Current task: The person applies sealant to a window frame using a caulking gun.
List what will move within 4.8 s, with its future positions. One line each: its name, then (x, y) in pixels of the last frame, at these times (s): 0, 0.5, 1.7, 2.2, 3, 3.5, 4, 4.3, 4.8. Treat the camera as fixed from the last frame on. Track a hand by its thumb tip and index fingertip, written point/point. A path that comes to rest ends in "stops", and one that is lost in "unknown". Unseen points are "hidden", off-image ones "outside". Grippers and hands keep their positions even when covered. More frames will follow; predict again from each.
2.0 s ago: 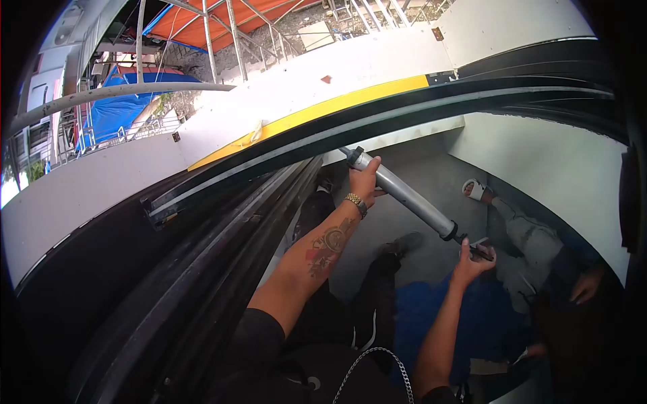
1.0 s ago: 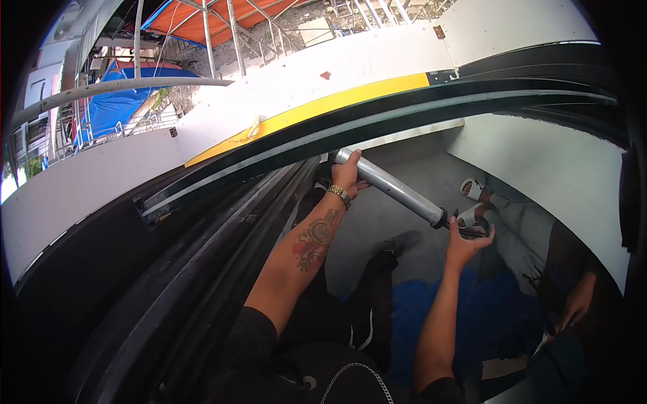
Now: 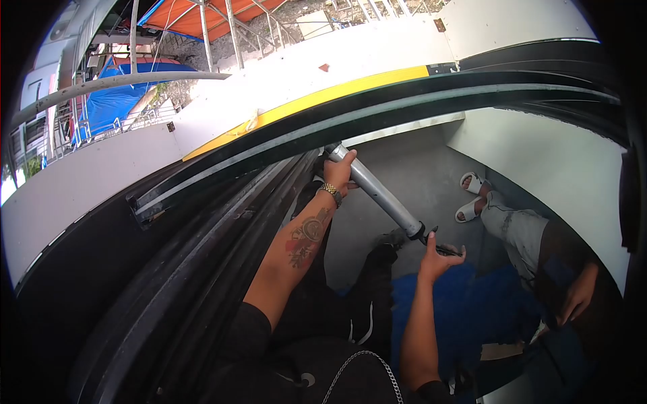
silver caulking gun: (383, 197) (369, 202) (372, 200) (371, 204) (375, 203) (377, 199) stops
left hand: (355, 151)/(344, 158) (351, 156)/(336, 161) (343, 159)/(337, 163) (341, 160)/(336, 164) (336, 157)/(333, 162) (332, 156)/(328, 163) (332, 154)/(329, 160) (333, 153)/(324, 163) (331, 153)/(321, 164)
right hand: (431, 233)/(462, 245) (411, 245)/(437, 261) (414, 221)/(463, 242) (410, 227)/(461, 242) (463, 207)/(425, 214) (465, 203)/(425, 214) (473, 189)/(435, 209) (477, 187)/(438, 207) (477, 183)/(440, 206)

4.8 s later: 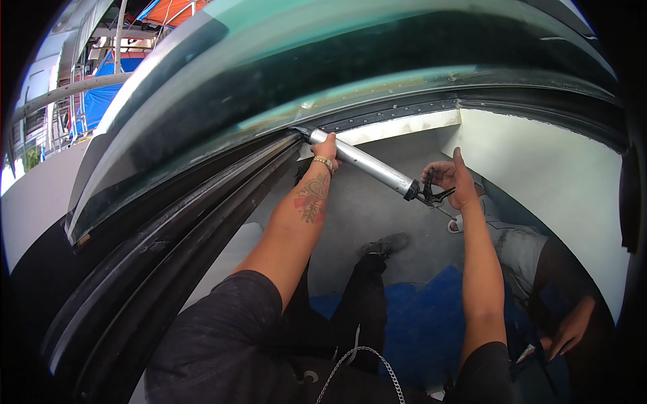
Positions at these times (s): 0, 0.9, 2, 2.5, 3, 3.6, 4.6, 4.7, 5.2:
right hand: (459, 148)/(428, 169) (459, 143)/(431, 166) (451, 151)/(442, 164) (452, 152)/(444, 166) (454, 156)/(446, 171) (453, 158)/(446, 177) (458, 162)/(451, 182) stops

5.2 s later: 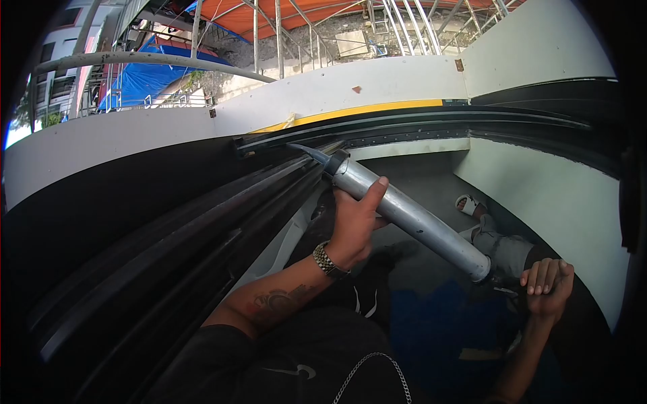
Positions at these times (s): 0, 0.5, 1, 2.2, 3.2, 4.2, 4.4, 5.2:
silver caulking gun: (422, 224) (416, 220) (416, 224) (419, 224) (416, 224) (386, 235) (394, 241) (389, 244)
left hand: (384, 179)/(367, 178) (382, 184)/(368, 180) (383, 191)/(372, 185) (372, 185)/(372, 185) (386, 199)/(375, 192) (395, 251)/(392, 231) (402, 257)/(398, 228) (400, 258)/(398, 232)
right hand: (564, 256)/(549, 290) (564, 257)/(548, 290) (564, 259)/(549, 291) (539, 281)/(547, 265) (521, 276)/(525, 265) (345, 151)/(335, 138) (243, 125)/(249, 108) (249, 131)/(257, 104)

